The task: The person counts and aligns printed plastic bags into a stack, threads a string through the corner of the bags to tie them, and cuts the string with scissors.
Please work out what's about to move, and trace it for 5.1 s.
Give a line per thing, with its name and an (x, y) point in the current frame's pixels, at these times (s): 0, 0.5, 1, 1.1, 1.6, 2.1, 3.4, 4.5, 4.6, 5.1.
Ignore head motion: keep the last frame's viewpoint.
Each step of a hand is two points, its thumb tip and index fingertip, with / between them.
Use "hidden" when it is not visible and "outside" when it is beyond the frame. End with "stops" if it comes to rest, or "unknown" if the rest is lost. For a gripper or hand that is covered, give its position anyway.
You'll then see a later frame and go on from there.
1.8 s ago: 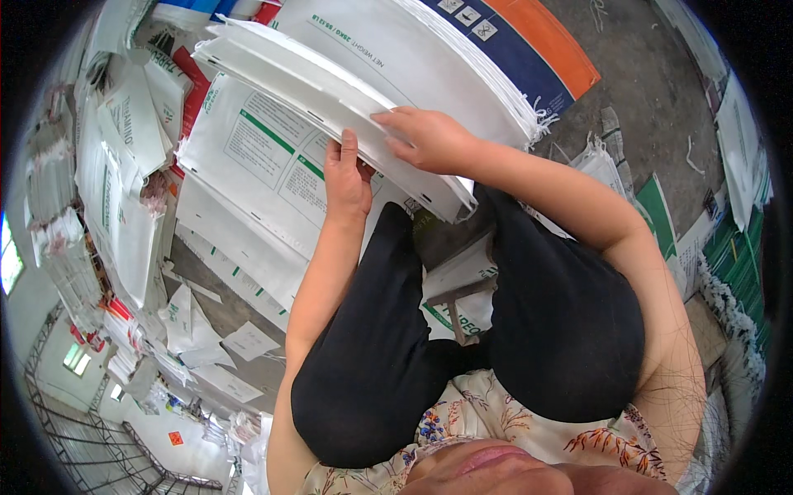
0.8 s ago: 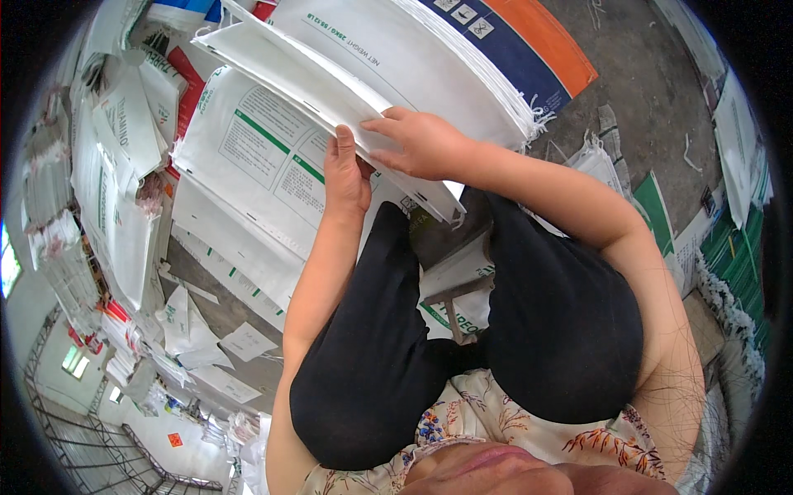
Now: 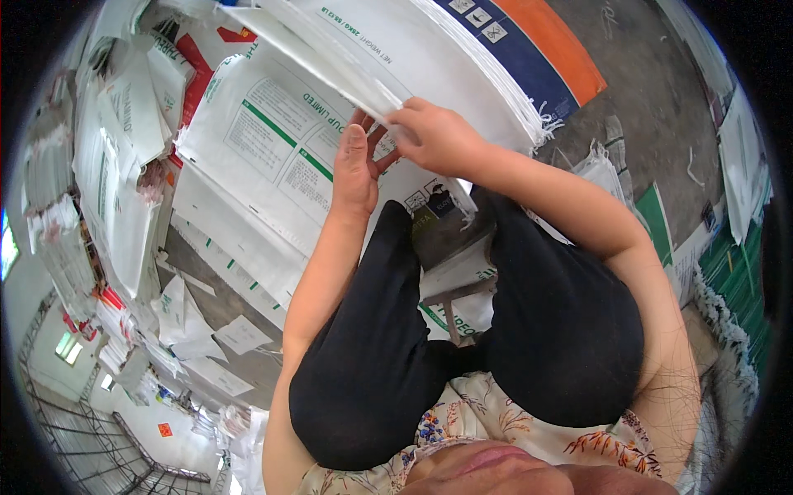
stack of white printed plastic bags: (365, 87) (328, 140) (330, 140) (333, 139) (332, 123) (340, 121) (344, 116) stops
left hand: (353, 127)/(368, 110) (265, 206)/(239, 213) (262, 205)/(249, 209) (266, 201)/(257, 200) (324, 132)/(304, 121) (346, 129)/(326, 112) unknown
right hand: (401, 142)/(389, 121) (441, 118)/(417, 88) (429, 141)/(410, 130) (425, 147)/(407, 136) (364, 164)/(358, 124) (388, 136)/(371, 111) (395, 131)/(373, 109) (385, 146)/(367, 121) stops

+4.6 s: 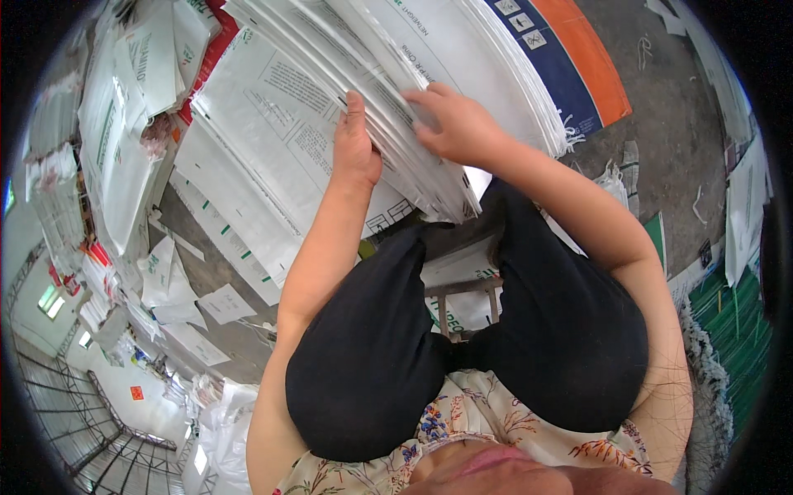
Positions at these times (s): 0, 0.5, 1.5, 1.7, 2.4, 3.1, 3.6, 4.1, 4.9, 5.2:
stack of white printed plastic bags: (382, 93) (383, 90) (387, 88) (387, 88) (391, 84) (397, 82) (391, 86) (394, 85) (401, 81) (403, 76)
left hand: (351, 91)/(374, 86) (362, 91)/(373, 83) (367, 87)/(382, 82) (361, 88)/(382, 83) (374, 85)/(383, 80) (378, 84)/(388, 80) (366, 84)/(390, 80) (370, 86)/(391, 78) (385, 84)/(397, 78) (387, 84)/(399, 79)
right hand: (421, 125)/(406, 97) (417, 126)/(404, 97) (425, 127)/(400, 95) (416, 132)/(404, 92) (420, 127)/(403, 91) (434, 122)/(409, 91) (432, 124)/(412, 90) (435, 120)/(414, 84) (444, 110)/(420, 71) (429, 117)/(416, 82)

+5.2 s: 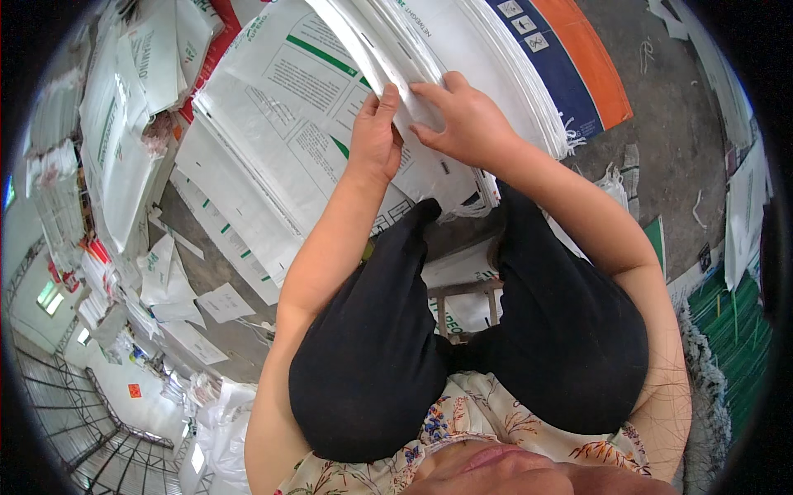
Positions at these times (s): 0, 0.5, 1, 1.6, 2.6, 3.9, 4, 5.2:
stack of white printed plastic bags: (403, 77) (401, 73) (400, 89) (401, 82) (396, 75) (353, 118) (349, 119) (379, 92)
left hand: (387, 85)/(398, 79) (388, 87)/(406, 79) (345, 122)/(307, 116) (370, 90)/(361, 81) (405, 93)/(418, 91) (281, 177)/(256, 186) (281, 176)/(260, 185) (359, 94)/(380, 92)
right hand: (428, 118)/(415, 83) (435, 113)/(419, 82) (471, 83)/(468, 70) (463, 101)/(441, 84) (439, 108)/(428, 87) (501, 139)/(487, 123) (501, 139)/(486, 123) (413, 123)/(394, 92)

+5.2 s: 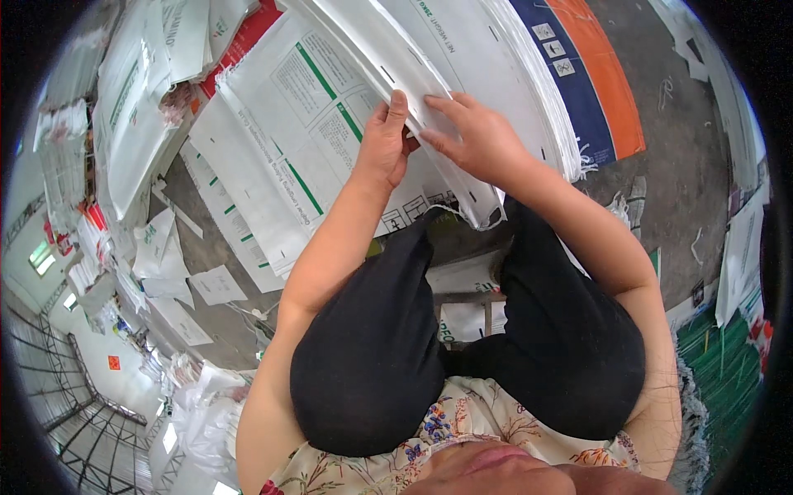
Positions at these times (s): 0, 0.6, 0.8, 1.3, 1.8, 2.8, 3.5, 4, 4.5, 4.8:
stack of white printed plastic bags: (415, 93) (422, 87) (424, 87) (426, 88) (425, 88) (404, 114) (396, 113) (386, 110) (397, 117) (392, 121)
left hand: (397, 91)/(415, 93) (403, 90)/(421, 93) (406, 92)/(423, 92) (407, 89)/(424, 89) (413, 90)/(424, 90) (389, 116)/(386, 99) (327, 150)/(324, 156) (455, 152)/(451, 118) (420, 182)/(418, 147) (413, 183)/(413, 149)
right hand: (445, 127)/(430, 95) (441, 130)/(434, 98) (449, 125)/(438, 93) (455, 119)/(439, 82) (451, 124)/(436, 94) (496, 113)/(486, 83) (533, 139)/(507, 109) (541, 124)/(529, 95) (504, 143)/(496, 116) (511, 167)/(509, 138)

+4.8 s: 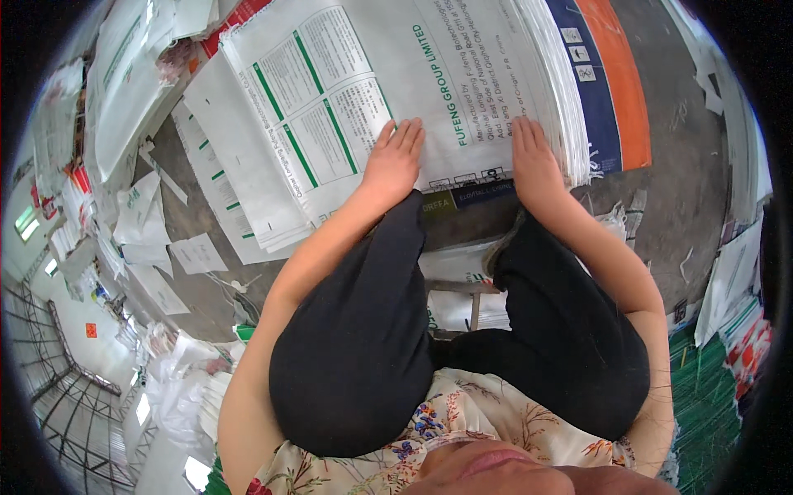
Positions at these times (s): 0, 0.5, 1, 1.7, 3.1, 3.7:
stack of white printed plastic bags: (403, 99) (403, 94) (386, 83) (386, 83) (327, 100) (349, 101)
left hand: (417, 165)/(421, 130) (425, 185)/(433, 156) unknown
right hand: (519, 162)/(521, 132) (518, 205)/(516, 185) (611, 235)/(603, 215) (607, 448)/(612, 440) (367, 154)/(410, 108) (394, 139)/(428, 107)

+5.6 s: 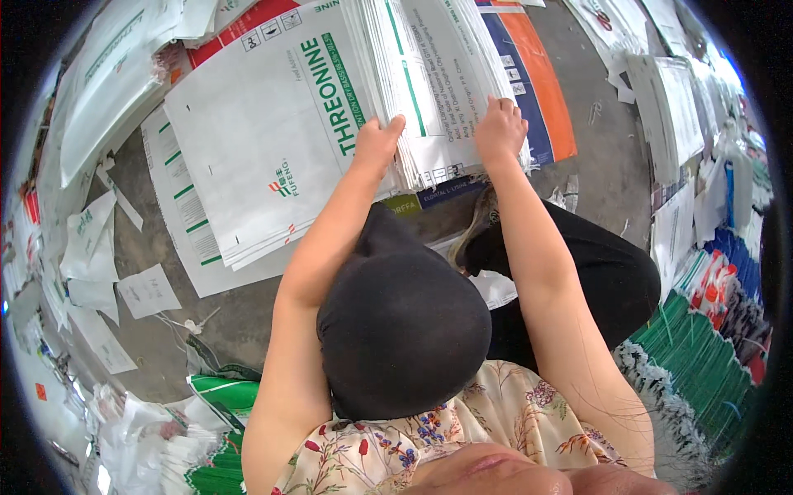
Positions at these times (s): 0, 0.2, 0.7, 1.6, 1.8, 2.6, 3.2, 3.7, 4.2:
stack of white printed plastic bags: (378, 105) (380, 105) (378, 106) (378, 107) (375, 107) (428, 94) (408, 99) (342, 105) (363, 90)
single white bag with green print: hidden hidden hidden hidden (429, 76) (354, 103) (209, 183) (126, 269) (247, 132)
left hand: (399, 117)/(396, 121) (402, 117)/(398, 122) (401, 118)/(399, 121) (401, 117)/(399, 122) (404, 116)/(404, 122) (334, 141)/(329, 136) (161, 261)/(158, 239) (86, 323)/(78, 295) (274, 150)/(266, 104)
right hand: (488, 116)/(494, 98) (494, 110)/(497, 100) (494, 103)/(495, 93) (478, 100)/(481, 95) (435, 95)/(442, 94) (467, 97)/(485, 84) (454, 74)/(464, 61) (423, 54)/(428, 38) (442, 75)/(455, 56)

